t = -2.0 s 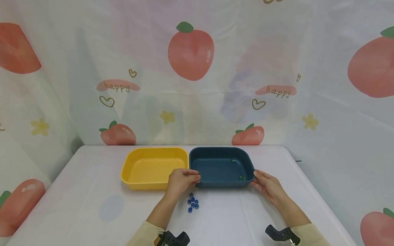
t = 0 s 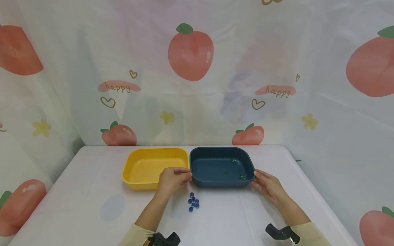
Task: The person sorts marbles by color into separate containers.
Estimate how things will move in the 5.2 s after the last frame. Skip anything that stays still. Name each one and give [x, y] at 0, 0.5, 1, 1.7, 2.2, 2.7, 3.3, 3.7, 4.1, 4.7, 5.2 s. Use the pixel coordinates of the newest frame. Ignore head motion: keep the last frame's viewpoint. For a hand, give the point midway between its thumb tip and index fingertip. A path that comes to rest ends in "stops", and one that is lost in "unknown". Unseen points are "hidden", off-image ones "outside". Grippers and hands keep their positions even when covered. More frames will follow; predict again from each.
left hand: [198, 172] [178, 170] [159, 167] [140, 165] [129, 162] [129, 163] [132, 162] stops
right hand: [259, 170] [260, 170] [260, 170] [260, 170] [260, 170] [259, 169] [259, 170] [260, 170] [260, 170] [261, 170] [261, 178]

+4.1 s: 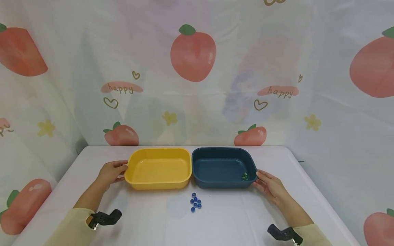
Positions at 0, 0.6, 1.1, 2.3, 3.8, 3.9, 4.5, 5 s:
right hand: [262, 171] [263, 171] [263, 179] [236, 189] [211, 195] [210, 195] [208, 196] [205, 197]

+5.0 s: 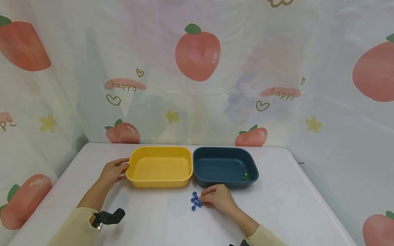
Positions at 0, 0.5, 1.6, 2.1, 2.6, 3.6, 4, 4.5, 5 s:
blue glass marble: [199, 200] [199, 200] [200, 200] [199, 197] [195, 186] [186, 172] hidden hidden hidden
right hand: [206, 196] [206, 197] [208, 197] [206, 194] [203, 182] [194, 168] [195, 169] [200, 177] [209, 189]

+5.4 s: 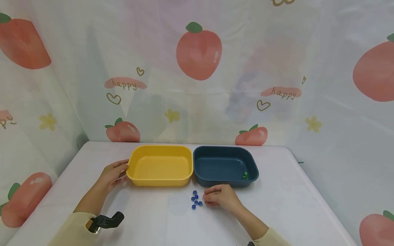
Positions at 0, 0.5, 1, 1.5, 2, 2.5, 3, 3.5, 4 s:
blue glass marble: [200, 204] [200, 204] [200, 203] [200, 203] [200, 203] [200, 202] [197, 193] [191, 179] [184, 173]
right hand: [211, 195] [209, 198] [207, 200] [207, 201] [207, 200] [208, 199] [204, 190] [199, 175] [194, 169]

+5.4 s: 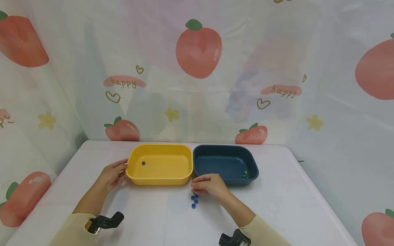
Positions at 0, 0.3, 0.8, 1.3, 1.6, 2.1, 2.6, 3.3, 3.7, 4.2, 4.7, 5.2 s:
blue glass marble: [196, 195] [196, 195] [196, 195] [196, 196] [196, 196] [196, 195] [197, 196] [196, 196] [193, 191] [190, 182] [188, 173] [185, 172]
right hand: [199, 182] [205, 187] [206, 190] [204, 192] [203, 192] [204, 193] [204, 193] [204, 193] [200, 187] [197, 178] [196, 170] [193, 168]

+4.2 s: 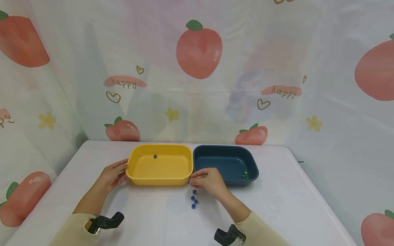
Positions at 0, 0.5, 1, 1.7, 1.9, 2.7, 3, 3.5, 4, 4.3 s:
blue glass marble: [190, 182] [188, 174] [185, 172] hidden hidden hidden [135, 177] stops
right hand: [197, 178] [196, 170] [193, 168] [196, 173] [197, 174] [204, 186] [205, 188] [204, 188] stops

